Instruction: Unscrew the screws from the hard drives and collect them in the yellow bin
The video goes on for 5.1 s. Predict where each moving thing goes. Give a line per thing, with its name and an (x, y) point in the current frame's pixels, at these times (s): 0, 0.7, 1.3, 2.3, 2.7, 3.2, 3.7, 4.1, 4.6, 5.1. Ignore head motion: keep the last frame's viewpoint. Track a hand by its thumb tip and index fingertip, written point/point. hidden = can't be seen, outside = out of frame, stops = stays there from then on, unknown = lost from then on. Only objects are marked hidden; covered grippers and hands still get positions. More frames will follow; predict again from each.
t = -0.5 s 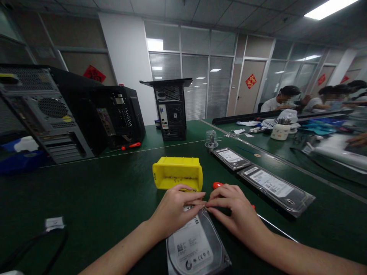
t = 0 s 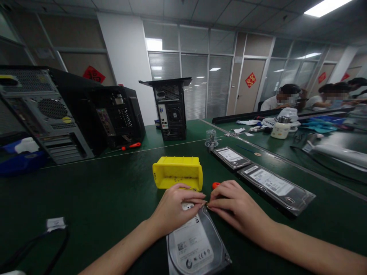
silver hard drive with white label: (194, 241) (193, 241) (193, 242) (194, 242) (195, 243) (193, 255) (194, 258) (196, 263) (196, 259) (194, 248)
large red and black screwdriver: (218, 186) (218, 186) (218, 186) (235, 192) (240, 170) (237, 169) (255, 160) (251, 171) (249, 168) (236, 164)
left hand: (202, 206)/(208, 201) (199, 204)/(208, 198) (202, 210)/(209, 211) (203, 209)/(213, 211) (205, 222)/(212, 207) (217, 258)/(222, 227) (227, 260)/(216, 232) (230, 257)/(216, 230) (227, 258)/(217, 233) (174, 168)/(171, 165)
right hand: (212, 208)/(209, 211) (212, 212)/(207, 211) (212, 217)/(208, 216) (223, 191)/(223, 187) (229, 167)/(235, 179) (232, 161)/(230, 183) (244, 164)/(236, 171) (237, 185)/(230, 186) (232, 181)/(228, 185) (220, 180)/(220, 183)

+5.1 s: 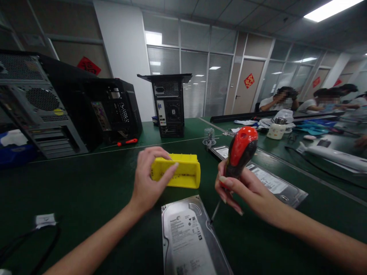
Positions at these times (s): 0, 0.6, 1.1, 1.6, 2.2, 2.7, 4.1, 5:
large red and black screwdriver: (236, 161) (246, 168) (245, 167) (248, 169) (232, 166) (220, 164) (225, 164) (228, 163)
left hand: (173, 165)/(170, 161) (160, 166)/(159, 158) (161, 168)/(156, 155) (225, 238)/(219, 224) (223, 224)/(218, 226) (221, 224)/(218, 224) (223, 225)/(223, 222) (223, 224)/(226, 222)
right hand: (219, 177)/(219, 180) (227, 188)/(221, 187) (227, 186)/(222, 187) (236, 184)/(220, 188) (219, 186)/(210, 189) (225, 157)/(207, 140) (229, 155)/(222, 126) (221, 161)/(224, 134)

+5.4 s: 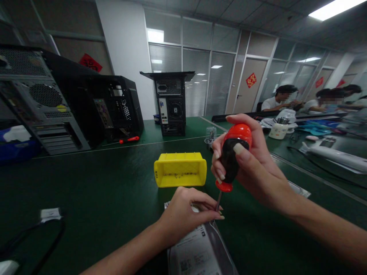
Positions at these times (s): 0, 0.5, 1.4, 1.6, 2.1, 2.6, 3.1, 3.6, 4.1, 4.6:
large red and black screwdriver: (232, 160) (229, 164) (226, 166) (222, 165) (223, 164) (223, 164) (224, 159) (230, 163) (228, 160) (225, 160)
silver hard drive with white label: hidden hidden (274, 184) (273, 185) (266, 184) (267, 182) (270, 180) stops
left hand: (225, 220)/(224, 211) (224, 218)/(224, 215) (225, 218)/(225, 218) (224, 218)/(224, 217) (224, 218)/(224, 217) (225, 218)/(225, 214) (224, 218)/(225, 214) (225, 221)/(229, 217) (224, 220)/(223, 214) (223, 218)/(223, 214)
right hand: (236, 148)/(229, 120) (235, 156)/(226, 125) (245, 180)/(247, 150) (244, 180)/(249, 152) (244, 171)/(247, 158) (231, 165)/(228, 149) (233, 168)/(211, 158) (219, 194)/(215, 168) (215, 189)/(209, 166) (225, 176)/(205, 163)

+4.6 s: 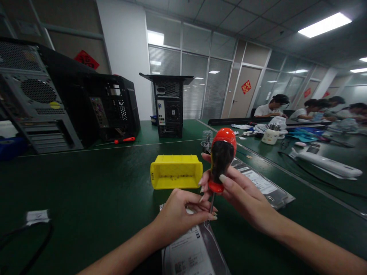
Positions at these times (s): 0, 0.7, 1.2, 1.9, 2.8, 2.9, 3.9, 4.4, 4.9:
right hand: (220, 178)/(202, 166) (208, 196)/(206, 179) (208, 187)/(206, 170) (219, 181)/(207, 171) (225, 168)/(208, 157) (222, 170)/(208, 158) (216, 183)/(215, 171) (218, 179)/(206, 169) (208, 195)/(208, 180)

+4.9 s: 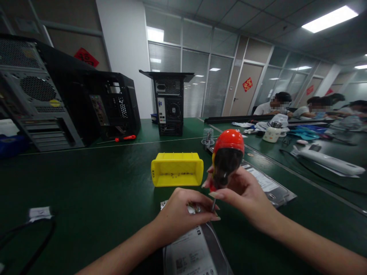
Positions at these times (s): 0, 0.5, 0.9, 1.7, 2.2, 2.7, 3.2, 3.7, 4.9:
large red and black screwdriver: (225, 164) (227, 158) (222, 159) (234, 160) (232, 160) (225, 158) (230, 162) (231, 163) (237, 166)
left hand: (220, 221)/(219, 216) (219, 215)/(220, 212) (218, 214)/(219, 211) (218, 219)/(220, 213) (218, 219)/(220, 214) (217, 218)/(218, 215) (219, 220)/(220, 214) (218, 216)/(220, 216) (219, 221)/(220, 217)
right hand: (210, 191)/(210, 177) (222, 171)/(210, 159) (217, 175)/(207, 165) (217, 177)/(213, 162) (220, 176)/(209, 162) (218, 179)/(204, 161) (214, 190)/(209, 171) (226, 180)/(207, 172) (215, 193)/(219, 173)

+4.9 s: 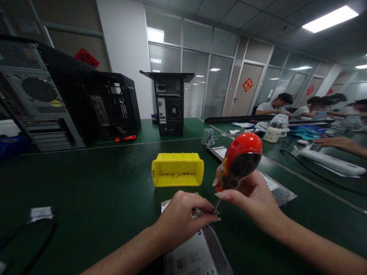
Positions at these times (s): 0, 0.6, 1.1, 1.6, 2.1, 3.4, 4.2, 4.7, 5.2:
large red and black screwdriver: (237, 167) (240, 166) (231, 163) (230, 161) (226, 161) (223, 160) (229, 165) (227, 162) (221, 160)
left hand: (219, 221)/(220, 217) (219, 221)/(219, 216) (218, 219)/(220, 216) (220, 221)/(220, 215) (219, 217)/(220, 213) (217, 214)/(219, 211) (220, 220)/(222, 215) (218, 216)/(221, 211) (217, 213)/(222, 213)
right hand: (216, 193)/(220, 174) (223, 184)/(210, 168) (219, 182)/(207, 160) (213, 181)/(209, 170) (224, 174)/(206, 166) (227, 166)/(204, 165) (214, 186)/(213, 173) (212, 181)/(211, 171) (216, 177)/(208, 171)

